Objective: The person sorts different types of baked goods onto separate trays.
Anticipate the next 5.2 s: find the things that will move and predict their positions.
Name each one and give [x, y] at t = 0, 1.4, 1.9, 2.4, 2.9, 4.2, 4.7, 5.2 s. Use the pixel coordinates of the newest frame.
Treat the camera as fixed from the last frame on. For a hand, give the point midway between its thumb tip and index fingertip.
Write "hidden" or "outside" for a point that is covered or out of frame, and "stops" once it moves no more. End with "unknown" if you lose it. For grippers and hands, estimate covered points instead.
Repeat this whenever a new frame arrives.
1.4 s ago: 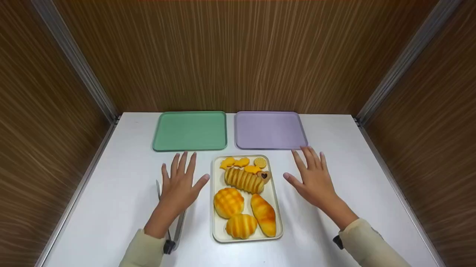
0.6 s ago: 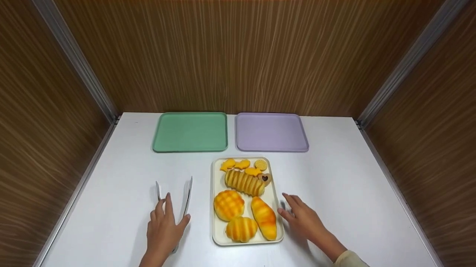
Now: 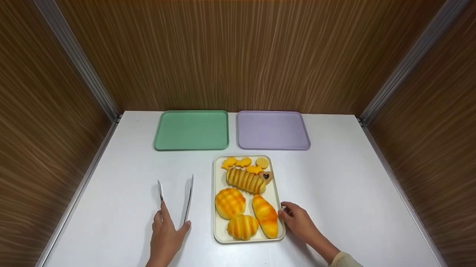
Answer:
metal tongs: [175, 208] [185, 205] [192, 194] [201, 186] [206, 183] [214, 178] stops
left hand: [179, 210] [184, 207] [191, 197] [197, 191] [202, 186] [209, 177] [209, 179] [210, 181]

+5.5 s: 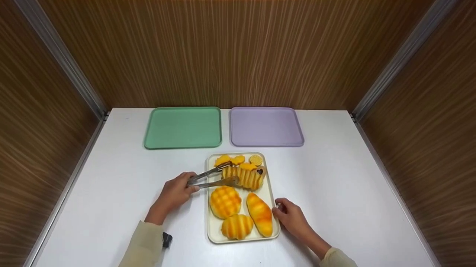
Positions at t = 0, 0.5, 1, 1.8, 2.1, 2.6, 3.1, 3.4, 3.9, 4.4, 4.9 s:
metal tongs: [211, 178] [211, 175] [218, 163] [227, 146] [229, 141] [231, 139] [230, 141] [228, 143] [223, 157] [222, 177] [211, 196]
long ridged bread roll: [242, 177] [243, 172] [247, 157] [253, 141] [255, 136] stops
left hand: [202, 179] [203, 178] [211, 166] [219, 150] [222, 145] [226, 143] [225, 144] [223, 147] [216, 161] [214, 181] [203, 199]

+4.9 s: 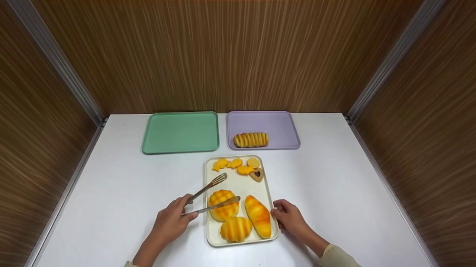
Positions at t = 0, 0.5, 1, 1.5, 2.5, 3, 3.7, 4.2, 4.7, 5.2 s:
metal tongs: [210, 199] [199, 209] [198, 211] [202, 206] [206, 205] [206, 204] [210, 199] [217, 189] [228, 174] [246, 158]
round crosshatched bun: [224, 205] [224, 205] [224, 205] [228, 199] [228, 199] [229, 198] [232, 192] [241, 179] [252, 165] [265, 151]
left hand: [201, 202] [192, 213] [189, 214] [195, 209] [199, 207] [199, 207] [203, 202] [211, 192] [224, 176] [240, 162]

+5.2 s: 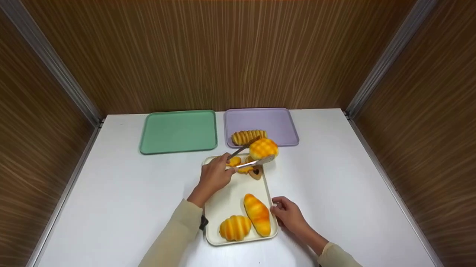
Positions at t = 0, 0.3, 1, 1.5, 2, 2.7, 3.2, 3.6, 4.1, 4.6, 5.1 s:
metal tongs: [244, 156] [253, 148] [268, 138] [271, 139] [272, 137] [272, 137] [269, 137] [278, 146] [257, 168] [238, 187] [231, 195]
round crosshatched bun: [263, 149] [271, 141] [282, 132] stops
left hand: [238, 160] [247, 150] [265, 140] [268, 141] [269, 140] [269, 139] [268, 140] [270, 149] [247, 169] [232, 187] [226, 192]

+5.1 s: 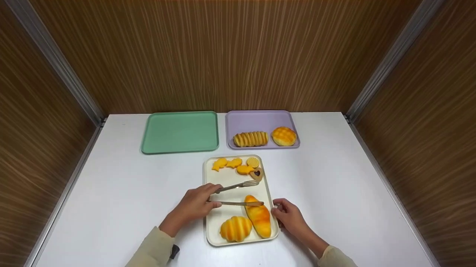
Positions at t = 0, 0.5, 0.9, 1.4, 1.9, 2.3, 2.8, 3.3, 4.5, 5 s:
metal tongs: [232, 196] [225, 199] [223, 201] [227, 197] [230, 199] [230, 200] [221, 194] [220, 196] [224, 195] [223, 192]
tapered golden croissant: [258, 216] [258, 216] [258, 216] [259, 216] [262, 216] [262, 215] [252, 197] [253, 196] [253, 196] [254, 191]
left hand: [227, 193] [220, 196] [217, 197] [220, 192] [224, 192] [223, 192] [212, 192] [213, 198] [217, 195] [216, 193]

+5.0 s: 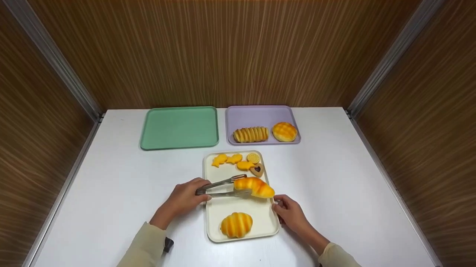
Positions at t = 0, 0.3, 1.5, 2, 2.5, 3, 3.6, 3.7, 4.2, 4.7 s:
metal tongs: [223, 188] [224, 185] [227, 134] [227, 127] [228, 127] [228, 125] [226, 142] [224, 148] [219, 176] [219, 203]
tapered golden croissant: [254, 187] [256, 182] [251, 123] [247, 116] [246, 117] [245, 122] stops
left hand: [216, 189] [217, 186] [222, 139] [224, 133] [226, 132] [226, 130] [219, 147] [218, 153] [213, 179] [213, 206]

